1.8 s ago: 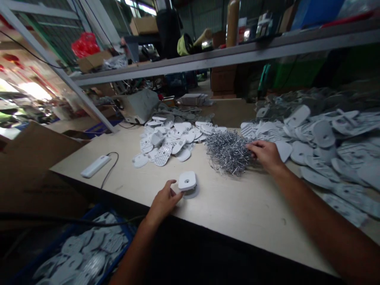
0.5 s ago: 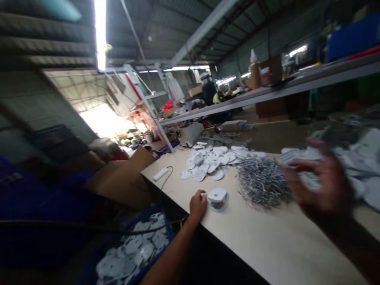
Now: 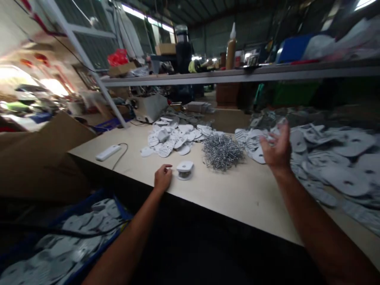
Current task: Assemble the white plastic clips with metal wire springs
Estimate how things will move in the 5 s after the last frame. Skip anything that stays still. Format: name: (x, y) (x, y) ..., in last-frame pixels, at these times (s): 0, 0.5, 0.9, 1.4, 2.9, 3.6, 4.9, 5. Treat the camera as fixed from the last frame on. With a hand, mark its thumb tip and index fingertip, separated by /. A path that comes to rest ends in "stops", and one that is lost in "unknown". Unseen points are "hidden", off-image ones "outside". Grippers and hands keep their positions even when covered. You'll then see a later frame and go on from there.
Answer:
right hand: (262, 142)/(285, 126) (247, 158)/(247, 160) (250, 150)/(250, 151) (250, 152)/(253, 153) (230, 140)/(231, 139) (234, 139)/(233, 137) (232, 147)/(236, 150) (233, 147)/(236, 150)

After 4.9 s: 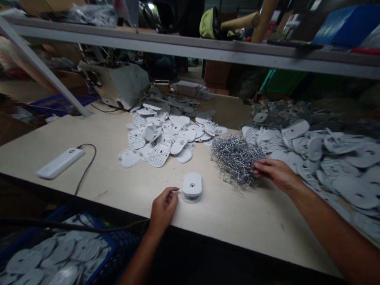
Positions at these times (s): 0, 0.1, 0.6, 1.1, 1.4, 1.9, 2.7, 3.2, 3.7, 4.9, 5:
white plastic clip assembly: (192, 186) (192, 186) (192, 186) (192, 186) (192, 186) (192, 186) (192, 186) (192, 186) (192, 186) (209, 198) (207, 197)
metal wire spring: hidden (256, 167) (260, 161) (236, 190) (222, 204) (210, 208) (207, 206) (206, 205) (207, 203) hidden hidden
left hand: (179, 194)/(180, 191) (178, 195)/(180, 191) (180, 194)/(180, 191) (194, 197)/(191, 178) (198, 202)/(192, 187) (207, 209)/(207, 210) (204, 203)/(204, 208) (203, 203)/(201, 196) (203, 202)/(199, 193) (205, 203)/(208, 195) (206, 203)/(207, 195)
right hand: (258, 163)/(258, 163) (259, 163)/(258, 163) (263, 158)/(267, 155) (240, 188)/(242, 183) (224, 207)/(226, 203) (212, 211)/(214, 208) (209, 202)/(212, 199) (209, 199)/(215, 197) (211, 201)/(218, 198) (220, 199)/(216, 191) (219, 199)/(216, 192)

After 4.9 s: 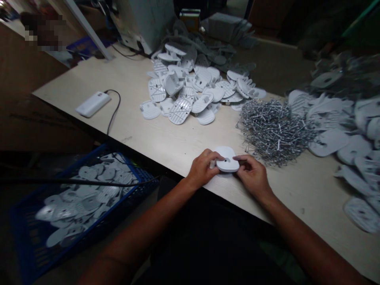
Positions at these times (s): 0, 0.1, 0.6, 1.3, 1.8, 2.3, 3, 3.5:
white plastic clip assembly: (226, 161) (224, 160) (210, 165) (171, 165) (65, 179) hidden hidden hidden
white ribbed plastic clip half: hidden hidden hidden hidden hidden hidden (197, 106) (203, 117)
left hand: (218, 167)/(222, 160) (219, 166)/(222, 160) (205, 172)/(209, 162) (178, 176)/(186, 164) (78, 188)/(105, 166) (160, 167)/(177, 163) (167, 176)/(180, 174) (169, 163)/(171, 156)
right hand: (235, 167)/(232, 158) (234, 166)/(232, 158) (227, 170)/(227, 159) (185, 174)/(193, 167) (192, 158)/(199, 153) (212, 138)/(207, 145) (208, 111)/(200, 103) (212, 124)/(204, 121)

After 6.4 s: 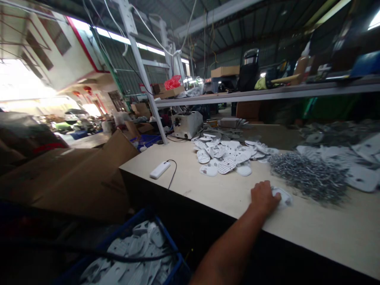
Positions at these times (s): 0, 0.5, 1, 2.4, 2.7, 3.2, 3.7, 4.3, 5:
white ribbed plastic clip half: (281, 197) (282, 200) (270, 194) (261, 202) (272, 204) (322, 236) (291, 227) (310, 238) (307, 230)
white plastic clip half with hole: hidden hidden hidden outside outside outside (365, 226) (376, 249) (350, 235)
left hand: (282, 195)/(270, 185) (278, 194)/(274, 191) (277, 191)/(270, 186) (264, 197)/(269, 187) (277, 201)/(283, 187) (323, 227)/(342, 211) (289, 204)/(302, 196) (303, 207)/(307, 208) (314, 210)/(309, 205)

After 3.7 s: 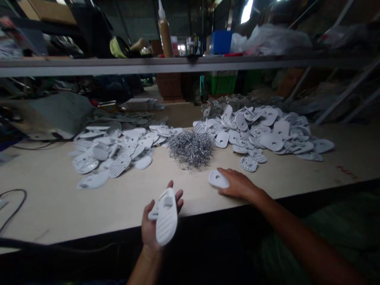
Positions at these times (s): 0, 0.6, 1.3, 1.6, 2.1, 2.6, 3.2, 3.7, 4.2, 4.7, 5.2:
white ribbed plastic clip half: (166, 215) (178, 216) (173, 213) (173, 214) (178, 213) (172, 207) (164, 198) (177, 195) stops
white plastic clip half with hole: (218, 179) (209, 203) (193, 205) (192, 207) (190, 210) (183, 201) (164, 186) (174, 184) stops
left hand: (155, 200)/(171, 183) (164, 198)/(175, 192) (165, 201)/(173, 190) (159, 198)/(176, 188) (165, 200)/(178, 192) (171, 200)/(170, 186) (158, 194)/(154, 192) (159, 197)/(155, 197) (135, 198)/(132, 199) stops
right hand: (221, 192)/(219, 168) (206, 216)/(201, 188) (183, 226)/(188, 189) (181, 236)/(187, 191) (182, 238)/(186, 193) (184, 220)/(176, 188) (208, 166)/(210, 164) (205, 154)/(208, 158) (202, 154)/(206, 158) (208, 158)/(210, 161) (213, 155)/(215, 159)

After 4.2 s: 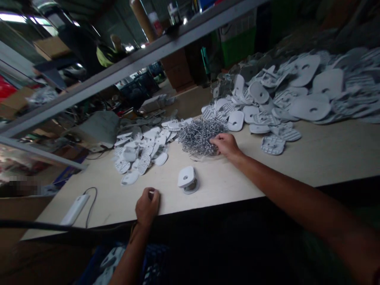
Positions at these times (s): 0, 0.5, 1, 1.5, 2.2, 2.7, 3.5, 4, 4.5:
right hand: (208, 143)/(213, 147) (216, 146)/(220, 149) (221, 142)/(225, 146) (217, 145)/(222, 149) (213, 162)/(215, 156) (188, 166)/(189, 165) (228, 124)/(224, 118) (225, 134)/(226, 132) (224, 133)/(225, 132)

